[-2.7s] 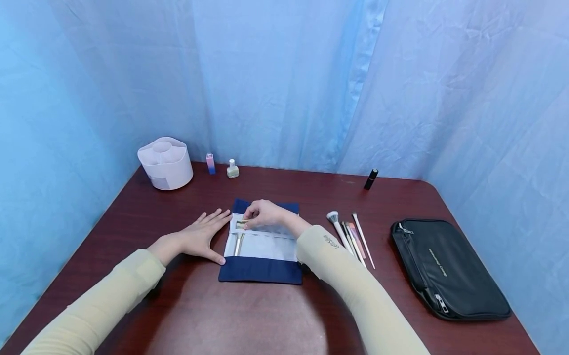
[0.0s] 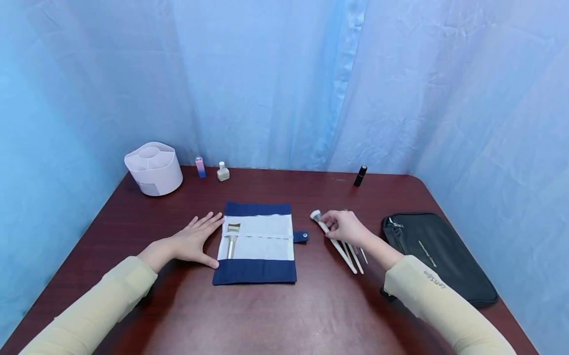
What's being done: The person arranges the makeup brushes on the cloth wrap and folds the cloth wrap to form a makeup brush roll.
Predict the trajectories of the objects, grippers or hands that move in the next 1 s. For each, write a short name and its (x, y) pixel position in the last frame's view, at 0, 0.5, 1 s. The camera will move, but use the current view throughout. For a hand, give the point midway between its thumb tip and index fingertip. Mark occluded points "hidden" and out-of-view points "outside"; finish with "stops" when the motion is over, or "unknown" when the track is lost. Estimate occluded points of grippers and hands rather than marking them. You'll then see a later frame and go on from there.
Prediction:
thick white round-head makeup brush: (335, 243) (329, 231) (311, 211)
right hand: (328, 226) (324, 212) (313, 186)

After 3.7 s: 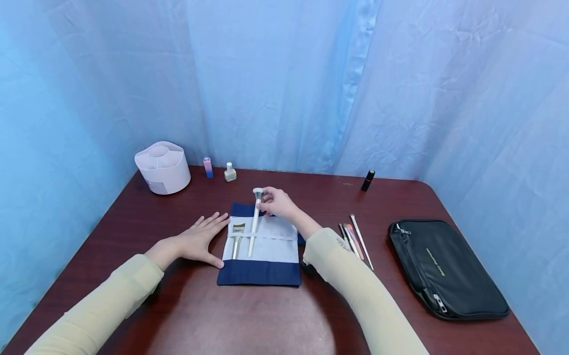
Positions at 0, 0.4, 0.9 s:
thick white round-head makeup brush: (254, 222) (252, 234) (252, 238)
right hand: (262, 199) (260, 212) (259, 217)

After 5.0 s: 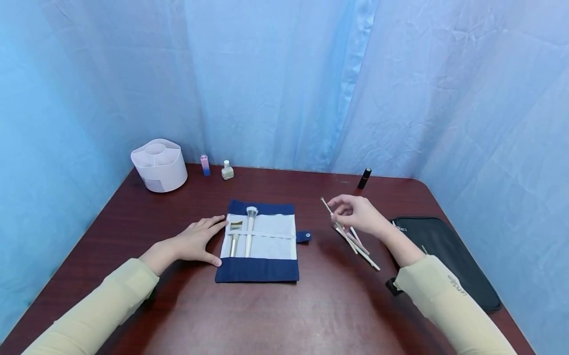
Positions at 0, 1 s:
thin champagne makeup brush: (340, 226) (299, 190)
right hand: (334, 211) (301, 166)

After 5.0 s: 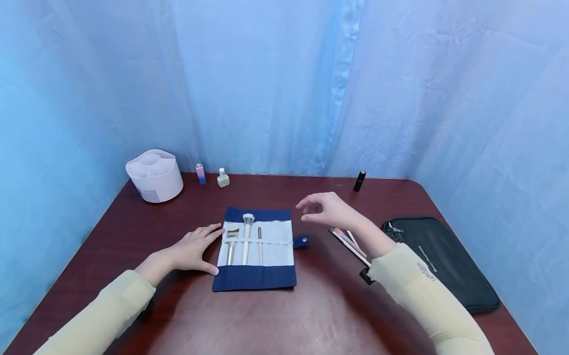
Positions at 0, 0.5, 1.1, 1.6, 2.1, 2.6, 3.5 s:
slim white brush with brown bristles: (351, 249) (351, 249) (354, 252) (351, 252) (347, 251) (338, 239) (301, 198)
right hand: (303, 213) (333, 226) (342, 238) (339, 241) (336, 239) (328, 224) (300, 179)

